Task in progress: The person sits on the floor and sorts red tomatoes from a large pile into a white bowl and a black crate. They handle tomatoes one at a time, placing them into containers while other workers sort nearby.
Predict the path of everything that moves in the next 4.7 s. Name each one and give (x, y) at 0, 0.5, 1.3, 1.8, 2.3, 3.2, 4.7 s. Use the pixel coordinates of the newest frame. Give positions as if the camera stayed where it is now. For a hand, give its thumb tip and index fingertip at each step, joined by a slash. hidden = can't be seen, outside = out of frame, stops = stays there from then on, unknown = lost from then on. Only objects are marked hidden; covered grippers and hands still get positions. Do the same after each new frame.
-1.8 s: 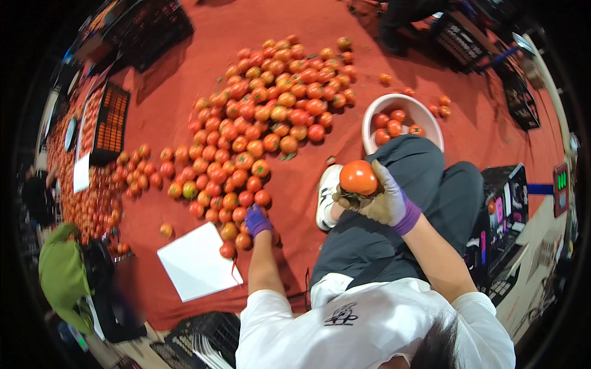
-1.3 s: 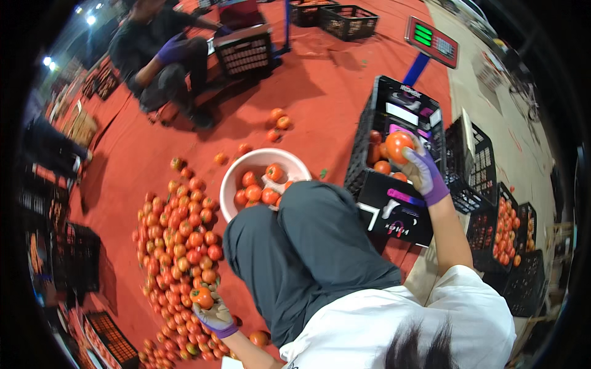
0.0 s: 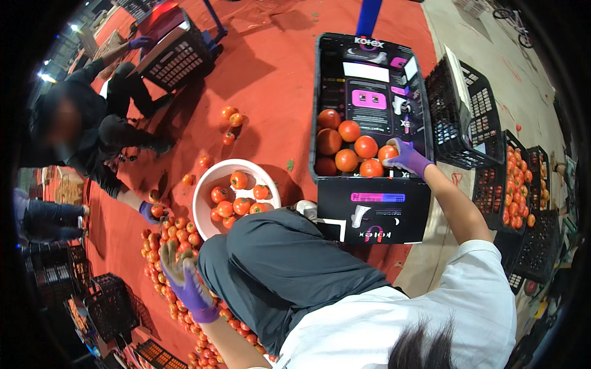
red tomato: hidden hidden (235, 304) (222, 302) (262, 234) (398, 182) (396, 174)
red tomato: hidden hidden hidden (218, 313) (205, 278) (244, 201) (347, 83)
red tomato: hidden hidden hidden hidden (219, 309) (255, 238) (236, 169)
left hand: (185, 262)/(167, 244) (223, 329)/(217, 330) (233, 299)/(234, 310) (229, 302)/(215, 309) (188, 296)/(197, 267) (236, 214)/(248, 193) (215, 170)/(234, 153)
right hand: (387, 164)/(389, 144) (399, 135)/(397, 117) (216, 291)/(203, 267) (223, 319)/(203, 299) (283, 246)/(269, 194) (399, 189)/(401, 171) (342, 91)/(347, 74)

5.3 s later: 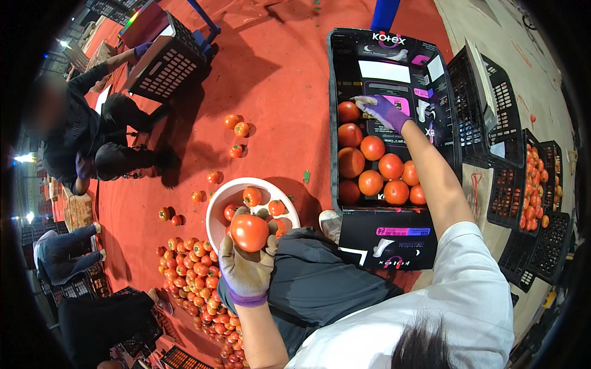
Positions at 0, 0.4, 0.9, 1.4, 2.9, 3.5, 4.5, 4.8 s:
red tomato: (249, 232) (260, 214) (284, 186) (364, 118) hidden hidden (369, 122) (369, 122)
orange tomato: hidden hidden hidden hidden (284, 295) (281, 269) (266, 195) (266, 195)
orange-red tomato: hidden hidden hidden hidden hidden (263, 331) (233, 289) (380, 145)
red tomato: hidden hidden hidden hidden hidden (247, 328) (188, 280) (208, 264)
left hand: (227, 238)/(242, 211) (238, 221)/(251, 197) (264, 192)/(279, 172) (197, 316)/(195, 296) (255, 342)/(255, 337) (250, 332)/(246, 326) (180, 304)/(197, 261) (191, 276)/(207, 248)
right hand: (355, 109)/(349, 101) (349, 117)/(349, 96) (334, 142)/(321, 110) (366, 123)/(366, 101) (244, 353)/(245, 338) (241, 359)/(222, 330) (246, 311)/(218, 265) (373, 160)/(378, 125)

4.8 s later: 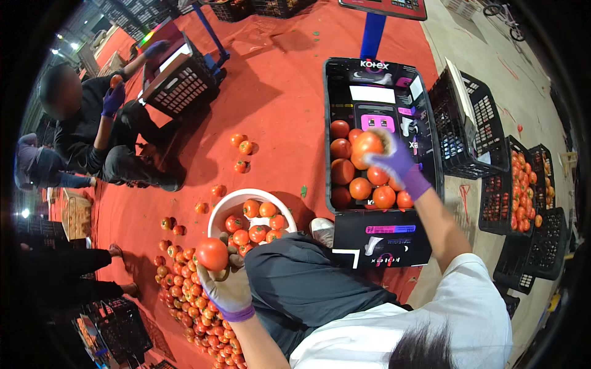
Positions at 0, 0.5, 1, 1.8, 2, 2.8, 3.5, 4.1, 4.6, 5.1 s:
orange-red tomato: (368, 149) (381, 147) (374, 143) stops
red tomato: (212, 254) (271, 212) (405, 149) hidden hidden hidden hidden hidden (386, 156) (386, 156)
red tomato: hidden hidden hidden (250, 350) (250, 350) (266, 315) (273, 309) (401, 239) hidden hidden
red tomato: hidden hidden hidden hidden hidden (252, 358) (250, 283) (401, 197) (539, 206) hidden
orange-red tomato: hidden hidden hidden hidden hidden hidden (199, 343) (318, 309) (339, 290) (358, 270)
left hand: (196, 263)/(213, 240) (260, 228)/(255, 205) (300, 236)/(273, 207) (259, 363)/(257, 365) (265, 346)/(261, 353) (252, 355)/(251, 363) (216, 354)/(204, 333) (292, 305)/(316, 287) (318, 293)/(338, 271) (378, 285)/(343, 249)
right hand: (362, 164)/(366, 135) (379, 148)/(381, 133) (395, 159)/(400, 142) (391, 110)/(392, 93) (321, 138)/(310, 114) (231, 348)/(235, 346) (230, 359)/(209, 332) (455, 247)/(431, 245) (546, 219)/(544, 211) (421, 266)/(404, 230)

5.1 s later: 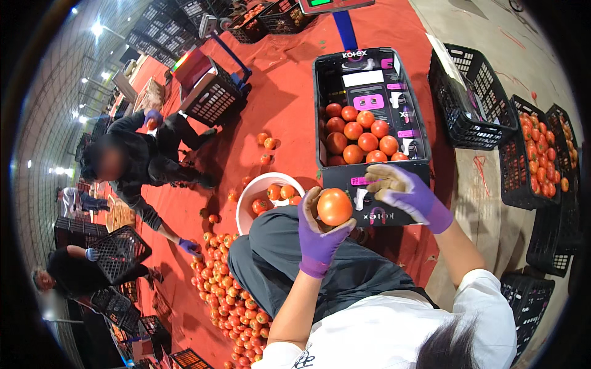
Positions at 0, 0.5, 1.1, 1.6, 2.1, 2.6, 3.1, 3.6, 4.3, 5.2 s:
orange-red tomato: (334, 207) (370, 188) (413, 147) hidden hidden hidden hidden hidden hidden (399, 146)
orange tomato: (300, 352) (300, 352) (300, 352) (300, 352) (294, 345) (263, 333) (260, 319) (231, 317) (259, 166) (360, 137)
orange-red tomato: (296, 344) (296, 344) (296, 344) (296, 344) (292, 336) (277, 326) (280, 315) (253, 322) (242, 273) (274, 203)
yellow-orange tomato: (277, 354) (277, 354) (277, 354) (277, 354) (277, 354) (277, 354) (277, 354) (275, 350) (202, 254) (245, 152)
small red tomato: (294, 365) (294, 365) (294, 365) (294, 365) (294, 365) (284, 363) (274, 358) (260, 351) stops
left hand: (357, 222)/(318, 189) (342, 222)/(320, 188) (234, 294)/(219, 290) (297, 351)/(296, 354) (293, 331)/(294, 339) (292, 349)/(288, 357) (296, 343)/(289, 348) (280, 340)/(281, 347) (211, 267)/(228, 244) (241, 175)/(283, 168)
right hand: (389, 191)/(375, 167) (369, 199)/(360, 160) (408, 147)/(399, 136) (392, 105)/(383, 94) (235, 282)/(234, 272) (254, 326)/(263, 330) (254, 311)/(264, 317) (236, 324)/(230, 306) (263, 167)/(258, 150) (374, 137)/(369, 114)

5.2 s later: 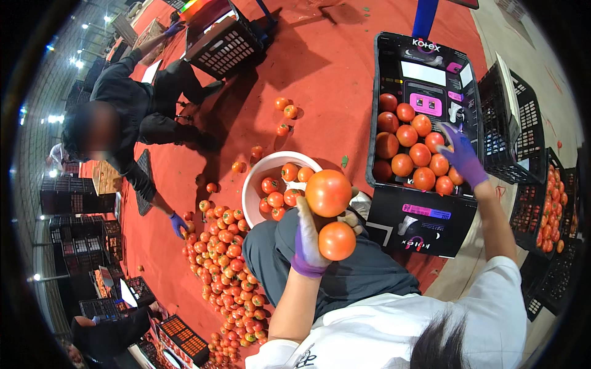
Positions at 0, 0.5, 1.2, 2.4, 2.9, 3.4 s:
orange tomato: (439, 166) (455, 154) stops
orange-red tomato: (337, 241) (327, 221) (327, 195) (426, 103) hidden hidden
yellow-orange tomato: (329, 193) (391, 158) (519, 196) hidden hidden hidden
left hand: (292, 196)/(350, 190) (297, 190)/(329, 180) (324, 193)/(355, 185) (327, 201)/(336, 188) (238, 320)/(241, 315) (318, 343)/(317, 343)
right hand: (440, 158)/(440, 127) (398, 186)/(385, 133) (533, 209)/(522, 191) (427, 113)/(429, 92) (404, 83)/(397, 75) (274, 110)/(264, 87)

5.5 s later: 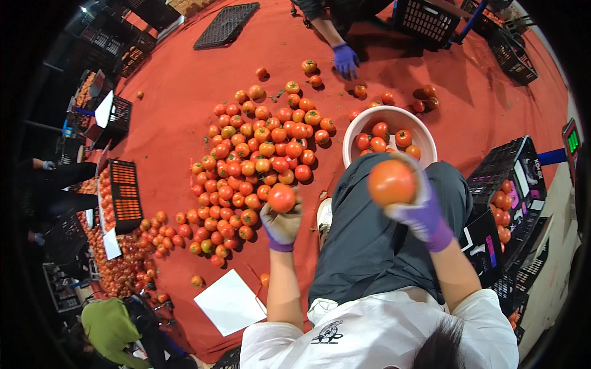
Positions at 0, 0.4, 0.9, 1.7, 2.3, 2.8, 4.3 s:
large orange-red tomato: (392, 183) (526, 197) (500, 172) (506, 167) stops
red tomato: (282, 197) (350, 133) (418, 124) hidden hidden hidden (496, 146)
red tomato: hidden hidden hidden hidden (298, 169) (332, 149) (499, 146)
left hand: (265, 203)/(282, 187) (342, 119)/(369, 123) (438, 106)/(443, 121) (342, 127)/(336, 127) (284, 177)/(267, 173) (311, 156)/(294, 139) (373, 103)/(372, 103)
right hand: (388, 210)/(394, 156) (533, 199)/(533, 191) (501, 171)/(510, 169) (501, 148)/(505, 142) (492, 116)/(493, 106) (328, 144)/(320, 123) (503, 141)/(512, 144)

